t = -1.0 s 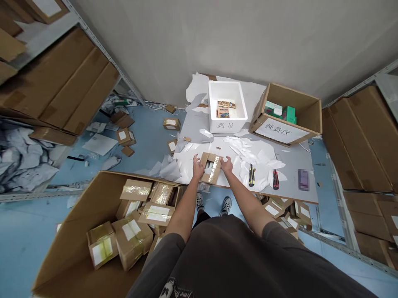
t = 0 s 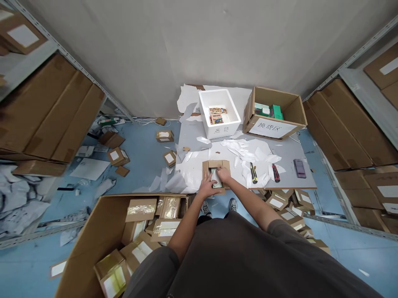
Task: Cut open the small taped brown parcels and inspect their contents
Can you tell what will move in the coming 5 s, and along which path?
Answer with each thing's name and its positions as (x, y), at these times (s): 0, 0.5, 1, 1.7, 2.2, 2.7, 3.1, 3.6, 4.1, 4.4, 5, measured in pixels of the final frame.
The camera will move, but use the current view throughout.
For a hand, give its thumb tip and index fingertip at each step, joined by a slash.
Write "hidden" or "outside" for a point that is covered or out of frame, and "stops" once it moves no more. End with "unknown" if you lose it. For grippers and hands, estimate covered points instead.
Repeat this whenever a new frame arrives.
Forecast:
small taped brown parcel: (215, 175) (217, 174) (215, 170) (215, 169) (208, 171) (206, 167) (209, 161) stops
green and white product box: (215, 177) (215, 177) (212, 166) (212, 168) (208, 171) (222, 164) (245, 175) (242, 162) (242, 158) (239, 161) (238, 164)
left hand: (219, 193)/(216, 185) (217, 190)/(216, 190) (214, 186)/(216, 185) (215, 189)/(214, 187) (213, 188)/(204, 173) (207, 178)/(205, 163) (234, 165)/(236, 158) (239, 171)/(234, 166) (239, 166)/(233, 156) (240, 166)/(235, 154) (232, 157)/(233, 152)
right hand: (218, 175)/(214, 174) (218, 165)/(214, 156) (209, 172)/(216, 164) (208, 172)/(214, 163) (204, 172)/(212, 163) (219, 160)/(224, 153) (238, 166)/(237, 157) (255, 151)/(257, 148) (239, 163)/(240, 154) (235, 166)/(240, 160) (235, 170)/(235, 160)

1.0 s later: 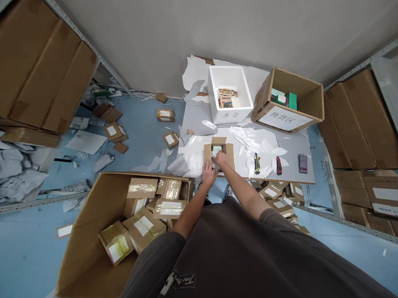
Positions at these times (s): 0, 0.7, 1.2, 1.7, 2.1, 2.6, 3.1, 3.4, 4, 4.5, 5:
small taped brown parcel: (219, 157) (220, 156) (212, 158) (211, 154) (215, 148) stops
green and white product box: (217, 153) (217, 156) (213, 158) (230, 153) (251, 167) (248, 153) (248, 149) (245, 151) (243, 154) (245, 154) (241, 154)
left hand: (216, 173)/(218, 173) (217, 176)/(216, 174) (215, 175)/(207, 160) (211, 165)/(210, 150) (240, 155)/(244, 148) (243, 161)/(238, 156) (244, 156)/(239, 145) (245, 156)/(242, 144) (238, 146)/(240, 141) (239, 152)/(240, 150) (240, 161)/(241, 147)
right hand: (211, 159)/(220, 152) (211, 159)/(218, 150) (207, 158)/(216, 150) (226, 149)/(231, 141) (245, 156)/(244, 146) (263, 142)/(265, 140) (245, 153)/(247, 144) (239, 156)/(245, 150) (239, 160)/(240, 149) (242, 156)/(242, 149) (245, 154)/(244, 146)

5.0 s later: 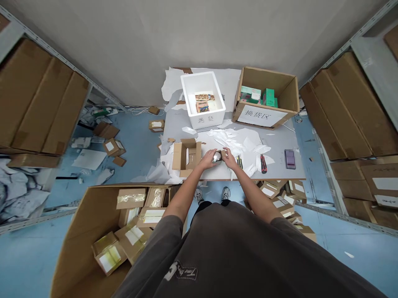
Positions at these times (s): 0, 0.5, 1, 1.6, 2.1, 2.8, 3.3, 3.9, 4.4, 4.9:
light blue tumbler: (217, 156) (217, 157) (217, 151) (221, 140) (224, 136) (227, 134) (230, 134) (254, 135) (259, 136) (246, 136)
left hand: (218, 164)/(218, 150) (218, 165)/(218, 152) (220, 163)/(215, 151) (223, 155)/(216, 133) (227, 156)/(216, 133) (230, 155)/(218, 131) (234, 156)/(222, 132) (260, 158)/(243, 132) (265, 159)/(248, 132) (250, 159)/(236, 133)
right hand: (221, 157)/(222, 148) (217, 164)/(218, 157) (220, 154)/(223, 147) (226, 130)/(229, 122) (225, 147)/(229, 121) (226, 149)/(233, 122) (229, 150)/(236, 122) (256, 153)/(257, 124) (261, 154)/(263, 124) (249, 152)/(250, 124)

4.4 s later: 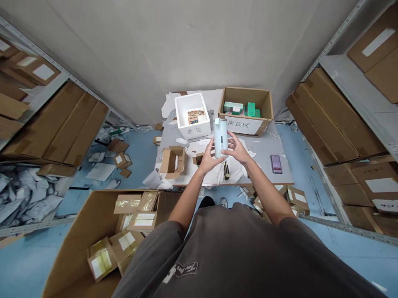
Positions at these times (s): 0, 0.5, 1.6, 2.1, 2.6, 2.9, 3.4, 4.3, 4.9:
light blue tumbler: (221, 138) (210, 139) (199, 154) (197, 154) (197, 156) (196, 158) (200, 161) hidden hidden
left hand: (226, 157)/(214, 137) (214, 158)/(204, 137) (196, 152)/(197, 141) (199, 158)/(200, 148) (196, 157)/(200, 151) (193, 161)/(198, 153) (197, 166)/(201, 156) (197, 165)/(198, 158) (195, 164)/(199, 162)
right hand: (221, 152)/(226, 129) (211, 152)/(216, 130) (202, 164)/(204, 156) (207, 161)/(207, 163) (206, 161)/(206, 163) (206, 161)/(206, 163) (204, 162)/(205, 164) (199, 170)/(200, 163) (199, 167)/(202, 159)

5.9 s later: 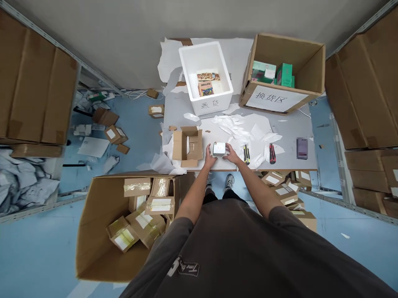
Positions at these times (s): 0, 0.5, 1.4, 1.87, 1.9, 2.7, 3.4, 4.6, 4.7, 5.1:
small taped brown parcel: (188, 146) (188, 146) (188, 146) (188, 146) (188, 146) (190, 147) (262, 147) hidden hidden hidden
green and white product box: (219, 150) (223, 145) (271, 70) (276, 77) stops
left hand: (218, 159)/(210, 144) (221, 153)/(215, 142) (286, 71)/(280, 53) (283, 56)/(273, 43) (281, 58)/(271, 44) (187, 168)/(189, 159) (243, 170)/(245, 169) (234, 172)/(225, 156) (201, 185)/(185, 173) (114, 260)/(89, 262)
right hand: (222, 158)/(223, 144) (222, 151)/(223, 142) (294, 64)/(298, 51) (311, 51)/(316, 40) (308, 52)/(314, 40) (196, 163)/(194, 149) (255, 173)/(258, 164) (275, 162)/(283, 142) (242, 166)/(243, 146) (135, 229)/(111, 219)

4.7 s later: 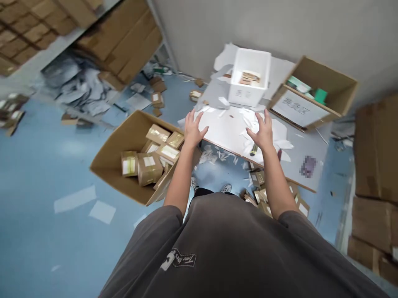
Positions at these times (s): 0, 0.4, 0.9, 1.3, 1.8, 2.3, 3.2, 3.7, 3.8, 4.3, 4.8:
taped brown parcel with white label: (169, 153) (169, 153) (169, 153) (167, 153) (160, 159) (147, 156) (222, 122) (224, 122) (221, 123) (222, 124) (223, 120)
left hand: (210, 127)/(204, 112) (127, 148)/(113, 139) (150, 155)/(144, 146) (167, 161)/(167, 149) (158, 166)/(154, 154) (144, 167)/(139, 151) (211, 127)/(221, 112) (215, 133)/(220, 120) (214, 137)/(218, 124) (215, 140)/(220, 128) (220, 126)/(221, 114)
right hand: (246, 129)/(255, 111) (151, 134)/(143, 116) (151, 146)/(146, 135) (170, 156)/(166, 147) (168, 165)/(160, 155) (159, 161)/(147, 151) (225, 136)/(227, 117) (219, 135)/(230, 125) (218, 138)/(226, 126) (225, 140)/(225, 129) (224, 127)/(228, 119)

